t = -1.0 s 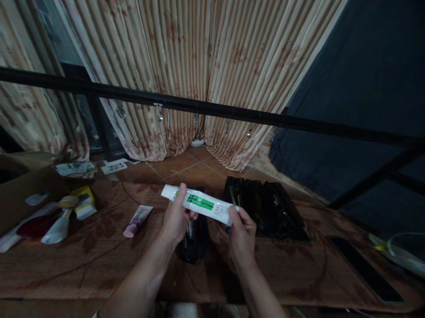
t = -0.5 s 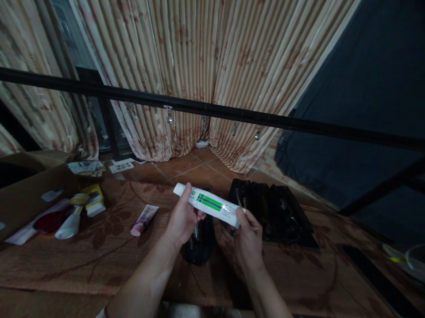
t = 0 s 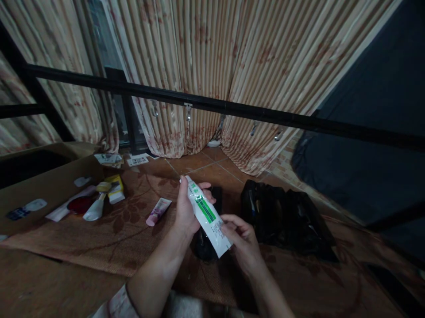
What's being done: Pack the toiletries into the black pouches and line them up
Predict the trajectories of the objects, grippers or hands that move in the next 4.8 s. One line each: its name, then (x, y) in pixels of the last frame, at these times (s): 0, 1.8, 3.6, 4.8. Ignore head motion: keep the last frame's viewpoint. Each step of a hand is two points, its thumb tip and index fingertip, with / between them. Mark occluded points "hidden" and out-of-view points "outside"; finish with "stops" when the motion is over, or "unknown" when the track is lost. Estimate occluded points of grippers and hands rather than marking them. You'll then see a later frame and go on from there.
white and green toothpaste tube: (207, 215) (215, 221) (214, 231) (214, 231)
small pink and white tube: (159, 211) (159, 211) (162, 212) (218, 218)
left hand: (183, 176)/(209, 186) (208, 213)/(212, 201) (169, 215)/(168, 209) (226, 217)/(225, 216)
right hand: (222, 226)/(219, 220) (221, 222)/(220, 226) (227, 233)/(222, 217) (231, 221)/(229, 214)

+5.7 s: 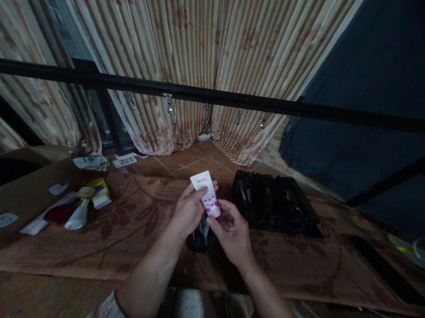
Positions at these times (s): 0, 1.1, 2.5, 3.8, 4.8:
small pink and white tube: (207, 194) (217, 194) (218, 194) stops
left hand: (211, 189)/(208, 179) (216, 191)/(217, 188) (215, 194)/(219, 188) (213, 191)/(214, 199) (210, 190)/(213, 183)
right hand: (210, 220)/(217, 203) (220, 212)/(225, 200) (218, 213)/(224, 200) (217, 214)/(222, 203) (223, 213)/(225, 202)

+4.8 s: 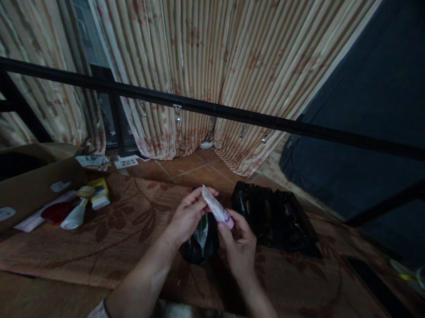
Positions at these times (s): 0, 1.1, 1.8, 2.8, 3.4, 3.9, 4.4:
left hand: (211, 199)/(214, 192) (215, 202)/(214, 188) (210, 197)/(211, 192) (217, 206)/(215, 200) (216, 207)/(213, 203) (204, 194)/(205, 197) (197, 205)/(198, 201)
right hand: (222, 223)/(224, 212) (220, 223)/(227, 212) (218, 224)/(225, 213) (212, 229)/(220, 216) (211, 230)/(220, 216) (224, 226)/(228, 213) (223, 223)/(227, 213)

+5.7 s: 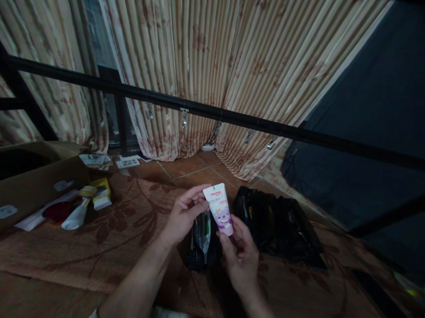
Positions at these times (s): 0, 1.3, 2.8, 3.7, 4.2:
small pink and white tube: (220, 208) (218, 214) (215, 219) (214, 221) (205, 220)
left hand: (210, 203)/(212, 187) (212, 203)/(214, 186) (217, 203)/(218, 204) (217, 207)/(216, 211) (209, 210)/(210, 211)
right hand: (224, 235)/(229, 217) (213, 244)/(226, 217) (223, 235)/(220, 224) (221, 237)/(219, 225) (232, 231)/(227, 223)

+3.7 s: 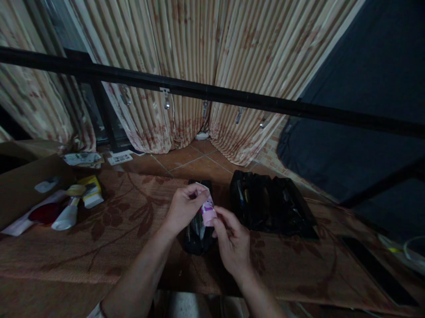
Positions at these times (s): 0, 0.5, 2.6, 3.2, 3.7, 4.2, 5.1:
white and green toothpaste tube: (201, 225) (201, 225) hidden (190, 213) (188, 214) (188, 215) (195, 202)
small pink and white tube: (207, 208) (199, 207) (201, 215) hidden hidden (168, 224) (173, 215)
small black mesh pouch: (200, 221) (200, 221) (200, 215) (185, 218) (182, 219) (181, 220) (187, 210)
left hand: (209, 193)/(209, 198) (201, 197)/(203, 198) (195, 191)/(205, 211) (186, 217)/(184, 217) (185, 218)/(185, 216) (185, 213)/(187, 218) (185, 201)/(190, 208)
right hand: (215, 222)/(212, 211) (226, 215)/(221, 207) (214, 220)/(208, 216) (156, 284)/(161, 250) (182, 256)/(185, 237) (189, 261)/(186, 236) (181, 248)/(187, 220)

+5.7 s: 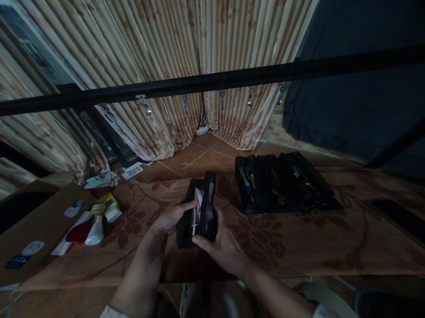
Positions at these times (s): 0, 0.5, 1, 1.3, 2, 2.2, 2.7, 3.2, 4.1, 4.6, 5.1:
small pink and white tube: (199, 203) (199, 207) (203, 207) (211, 207) (211, 207) (213, 208) (217, 201) (223, 206) (219, 207) (214, 208) (213, 207)
small black mesh pouch: (198, 211) (199, 211) (204, 210) (211, 210) (213, 209) (213, 210) (213, 207) (218, 206) (219, 208) (214, 212) hidden
left hand: (199, 203)/(201, 206) (202, 212)/(202, 209) (198, 205)/(199, 202) (203, 201)/(203, 197) (200, 189)/(199, 190) (208, 195)/(204, 191) (202, 185)/(192, 176) (210, 188)/(207, 183) (211, 192)/(208, 195) (200, 190)/(204, 197) unknown
right hand: (196, 239)/(208, 207) (206, 233)/(209, 208) (218, 233)/(214, 206) (225, 227)/(223, 200) (220, 229)/(221, 207) (223, 226)/(223, 200) (235, 224)/(222, 204) (226, 224)/(226, 201) (231, 212)/(235, 199) (226, 220)/(228, 226) (228, 215)/(228, 212)

